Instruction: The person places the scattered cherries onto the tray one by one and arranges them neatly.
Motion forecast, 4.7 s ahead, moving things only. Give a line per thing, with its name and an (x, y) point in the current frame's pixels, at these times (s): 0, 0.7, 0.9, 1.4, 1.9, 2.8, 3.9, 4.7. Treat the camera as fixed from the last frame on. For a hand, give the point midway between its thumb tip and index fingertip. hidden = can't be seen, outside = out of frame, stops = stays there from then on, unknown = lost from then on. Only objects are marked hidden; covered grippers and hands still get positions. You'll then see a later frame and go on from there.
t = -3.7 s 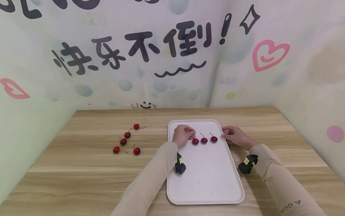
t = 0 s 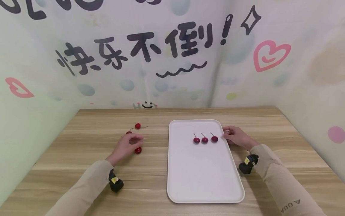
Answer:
red cherry: (138, 150) (139, 151) (140, 151) (139, 152) (141, 152) (151, 153) (172, 148) (183, 146)
left hand: (143, 141) (139, 143) (139, 143) (141, 144) (146, 142) (154, 144) (172, 137) (183, 136)

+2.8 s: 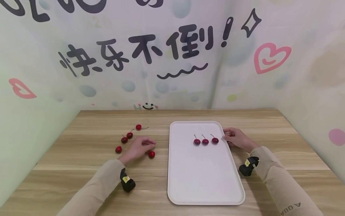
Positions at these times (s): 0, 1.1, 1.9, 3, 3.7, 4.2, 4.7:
red cherry: (151, 154) (173, 149) (184, 147) (185, 142) stops
left hand: (155, 145) (173, 139) (184, 137) (190, 134) (187, 133) stops

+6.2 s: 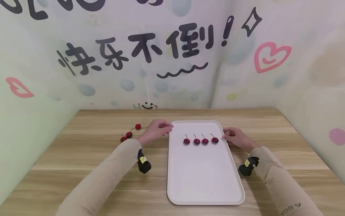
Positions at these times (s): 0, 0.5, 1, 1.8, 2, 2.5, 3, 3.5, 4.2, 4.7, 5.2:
red cherry: (118, 149) (118, 149) (118, 149) (120, 150) (121, 150) (122, 151) (144, 152) (167, 154) (196, 162) (211, 162) (217, 161)
left hand: (172, 127) (145, 133) (129, 141) (127, 149) (127, 148) (131, 143) (152, 144) (175, 147) (203, 155) (214, 153) (217, 153)

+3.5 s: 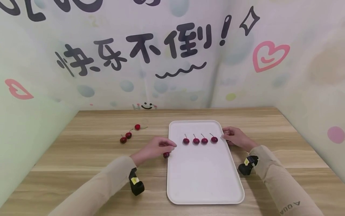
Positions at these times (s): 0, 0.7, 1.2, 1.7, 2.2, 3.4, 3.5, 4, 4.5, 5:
red cherry: (166, 154) (195, 162) (211, 161) (217, 160) (220, 160) (218, 159) (218, 159) (218, 160) stops
left hand: (175, 147) (202, 155) (213, 152) (216, 152) (218, 152) (217, 151) (216, 151) (216, 152) (216, 152) (210, 153)

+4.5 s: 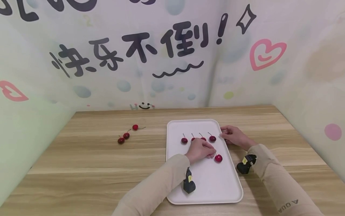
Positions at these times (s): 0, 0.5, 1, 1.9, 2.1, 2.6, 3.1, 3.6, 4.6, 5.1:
red cherry: (135, 127) (135, 127) (135, 127) (135, 127) (135, 127) (137, 128) (137, 129) (138, 130) (147, 140) (159, 142)
left hand: (215, 151) (208, 152) (179, 143) (145, 125) (143, 126) (143, 129) (144, 131) (145, 132) (151, 131) (162, 131)

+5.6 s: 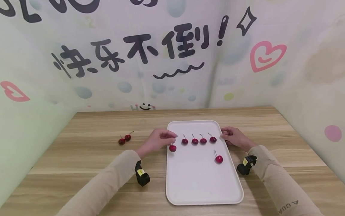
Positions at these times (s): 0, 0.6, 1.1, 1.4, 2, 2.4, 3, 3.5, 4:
red cherry: (172, 148) (193, 160) (206, 160) stops
left hand: (175, 138) (195, 149) (207, 149) (208, 151) (208, 152) (207, 151) (207, 152) (205, 152) (189, 147)

